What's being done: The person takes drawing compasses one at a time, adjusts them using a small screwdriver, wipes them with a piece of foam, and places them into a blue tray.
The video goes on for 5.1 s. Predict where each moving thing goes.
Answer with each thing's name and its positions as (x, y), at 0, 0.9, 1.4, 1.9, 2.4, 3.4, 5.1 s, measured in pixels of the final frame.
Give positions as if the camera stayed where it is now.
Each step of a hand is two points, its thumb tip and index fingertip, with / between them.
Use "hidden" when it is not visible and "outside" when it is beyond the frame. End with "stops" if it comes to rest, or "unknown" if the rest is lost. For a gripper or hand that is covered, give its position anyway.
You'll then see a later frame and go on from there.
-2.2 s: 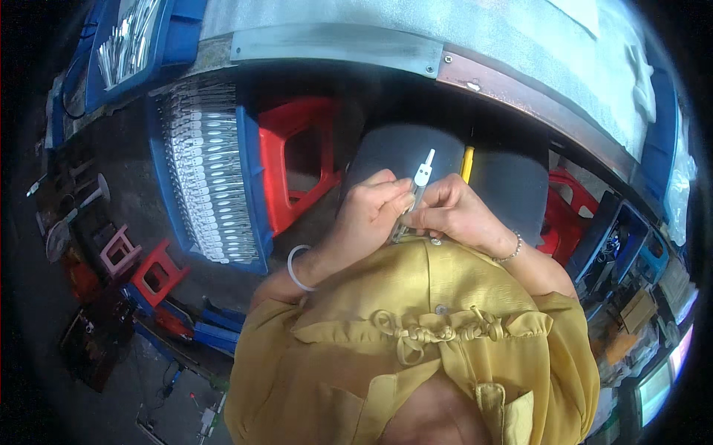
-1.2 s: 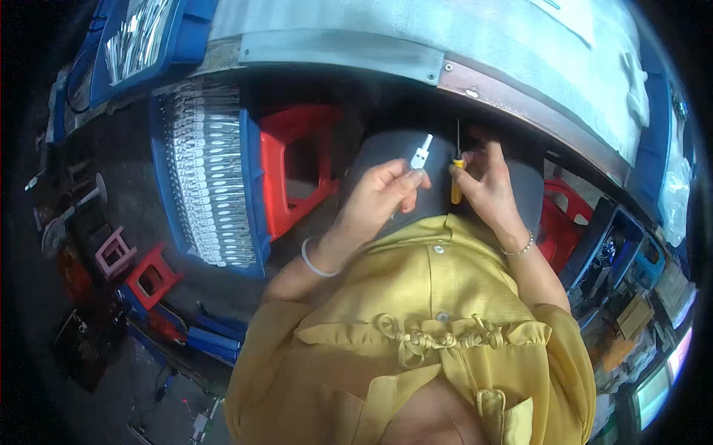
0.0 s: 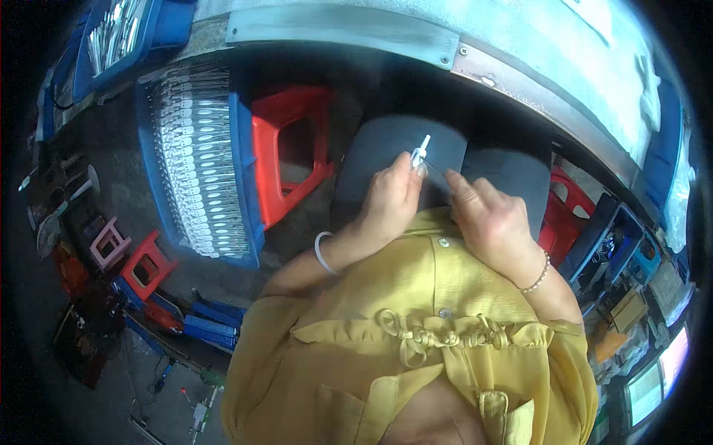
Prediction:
metal drawing compass with white head: (416, 161) (412, 152) (408, 152) (410, 152) (408, 151) (410, 147) (398, 209)
small yellow-handled screwdriver: (447, 180) (450, 170) (445, 170) (456, 167) (437, 161) (442, 160) hidden
piece of white foam: (649, 97) (649, 97) (649, 97) (649, 97) (649, 97) (649, 97) (449, 180)
left hand: (419, 166)/(419, 169) (412, 161)/(407, 162) (415, 159)/(416, 171) (412, 157)/(410, 161) (414, 154)/(411, 160) (415, 155)/(409, 155) (392, 224)/(385, 216)
right hand: (466, 202)/(458, 181) (452, 184)/(444, 168) (468, 203)/(455, 174) (464, 166)/(453, 165) (461, 187)/(446, 160) (447, 173)/(438, 163) (442, 193)/(444, 164)

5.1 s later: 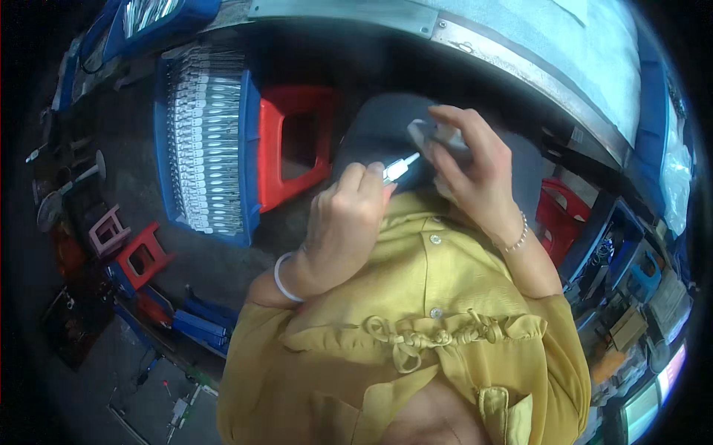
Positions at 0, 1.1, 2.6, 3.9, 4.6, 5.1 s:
metal drawing compass with white head: (389, 175) (406, 157) (411, 164) (415, 166) (418, 166) (405, 171)
piece of white foam: (437, 141) (464, 128) (460, 172) (447, 142) (446, 149) (457, 126)
left hand: (382, 191)/(376, 180) (398, 166)/(397, 139) (405, 180)/(402, 156) (406, 178)/(409, 156) (393, 175)/(409, 153) (399, 173)/(407, 196)
right hand: (430, 154)/(430, 121) (464, 127)/(466, 99) (469, 171)/(467, 146) (455, 136)/(455, 117) (452, 144)/(450, 124) (460, 136)/(462, 108)

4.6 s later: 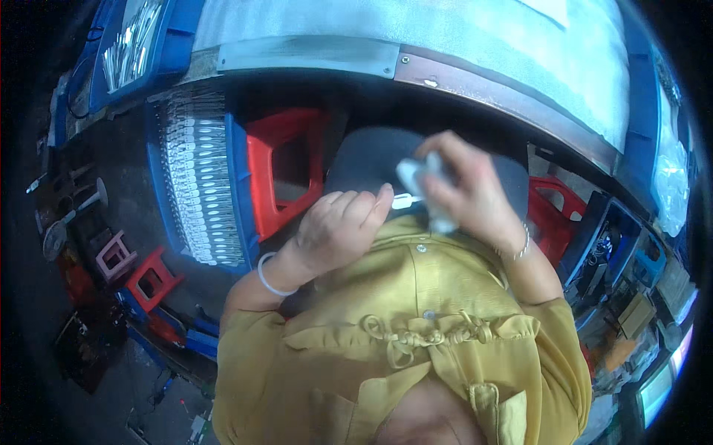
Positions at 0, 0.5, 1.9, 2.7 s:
metal drawing compass with white head: (398, 202) (384, 210) (372, 198) (342, 188)
piece of white foam: (423, 186) (429, 168) (501, 174) hidden
left hand: (375, 211)/(387, 192) (378, 214)/(388, 233) (356, 213)/(357, 190) (343, 205)/(332, 190)
right hand: (428, 181)/(426, 160) (433, 175)/(433, 150) (511, 161)/(515, 132) (481, 139)/(472, 125)

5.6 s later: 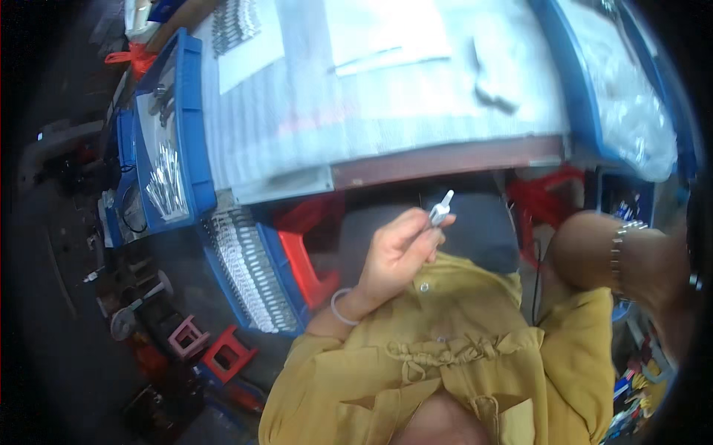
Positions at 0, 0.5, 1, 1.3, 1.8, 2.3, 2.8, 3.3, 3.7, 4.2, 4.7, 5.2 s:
metal drawing compass with white head: (435, 218) (380, 151) (391, 148) (392, 164) (390, 172) (333, 204) (252, 243) (255, 234) hidden hidden hidden hidden
piece of white foam: (490, 80) (490, 80) (490, 80) (490, 80) (490, 80) (490, 80) (490, 80) (490, 80) (490, 80) (490, 80) (430, 212) (422, 241)
left hand: (430, 231)/(445, 219) (366, 143)/(402, 135) (389, 171)/(377, 137) (388, 187)/(376, 152) (386, 195)/(374, 162) (326, 220)/(326, 201) (273, 279)/(266, 270) (299, 270)/(295, 256) (310, 267)/(309, 255) (345, 246)/(348, 234) (423, 247)/(419, 211) (421, 263)/(417, 238)
right hand: (630, 185)/(624, 159) (421, 161)/(419, 157) (414, 175)/(413, 171) (411, 191)/(410, 189) (405, 200)/(406, 198) (336, 231)/(330, 217) (254, 247)/(254, 242) (259, 239)/(254, 234) (266, 240)/(257, 237) (488, 95)/(498, 63) (471, 219)/(451, 213) (458, 238)/(445, 230)

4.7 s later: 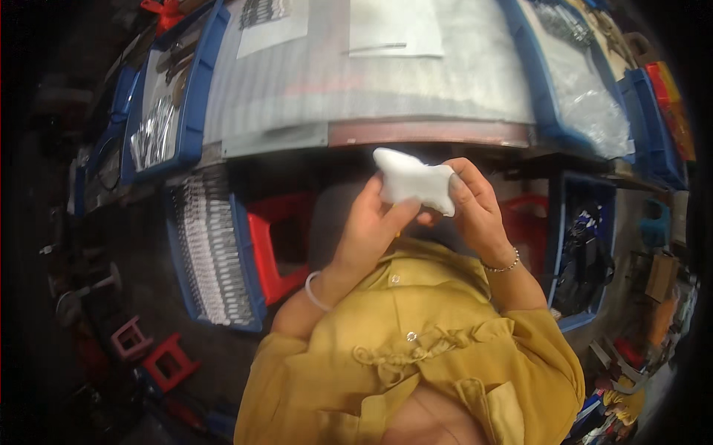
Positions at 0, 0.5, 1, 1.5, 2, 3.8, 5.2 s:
piece of white foam: (414, 181) (405, 213) (389, 216) (410, 212) (410, 196) (382, 210) (473, 61)
left hand: (414, 200)/(410, 169) (406, 226)/(402, 203) (386, 230)/(378, 204) (405, 223)/(402, 203) (386, 222)/(381, 196) (365, 232)/(351, 205) (320, 219)/(308, 200)
right hand: (460, 173)/(440, 172) (444, 201)/(429, 198) (489, 155)/(486, 155) (474, 178)/(469, 175) (429, 217)/(427, 199) (392, 209)/(381, 196) (479, 67)/(488, 57)

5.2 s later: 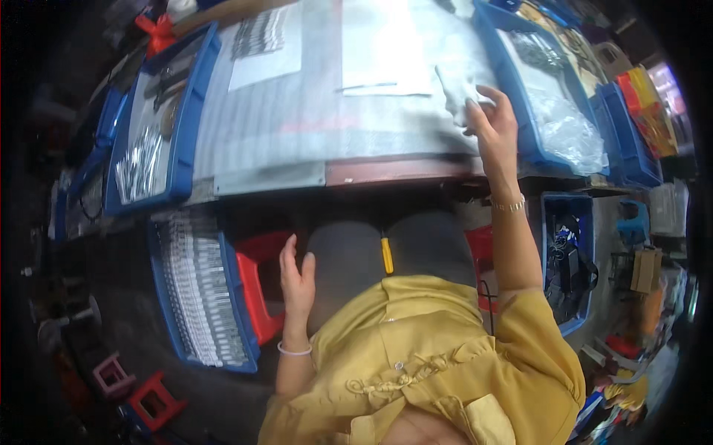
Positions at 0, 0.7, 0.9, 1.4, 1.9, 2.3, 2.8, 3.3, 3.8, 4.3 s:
small yellow-handled screwdriver: (387, 251) (375, 242) (371, 239) (362, 232) (363, 246) (363, 248) (377, 245) (376, 236) (387, 245) (369, 250)
piece of white foam: (460, 98) (477, 103) stops
metal drawing compass with white head: (257, 52) (257, 52) (257, 52) (257, 52) (254, 57) (255, 49) (315, 267) (347, 288) (342, 256) (342, 249)
left hand: (312, 256)/(298, 238) (355, 273)/(325, 234) (333, 272)/(305, 235) (257, 172)/(265, 150) (249, 61)/(252, 57) (242, 65)/(248, 54) (314, 271)/(318, 258) (341, 292)/(345, 278) (345, 259)/(358, 263) (348, 253)/(360, 258)
right hand: (467, 105)/(474, 93) (380, 249)/(379, 219) (371, 263)/(373, 229) (362, 243)/(353, 232) (355, 256)/(344, 249) (357, 259)/(347, 255) (370, 255)/(363, 251) (370, 243)/(362, 235) (394, 256)/(385, 233) (388, 263)/(372, 246)

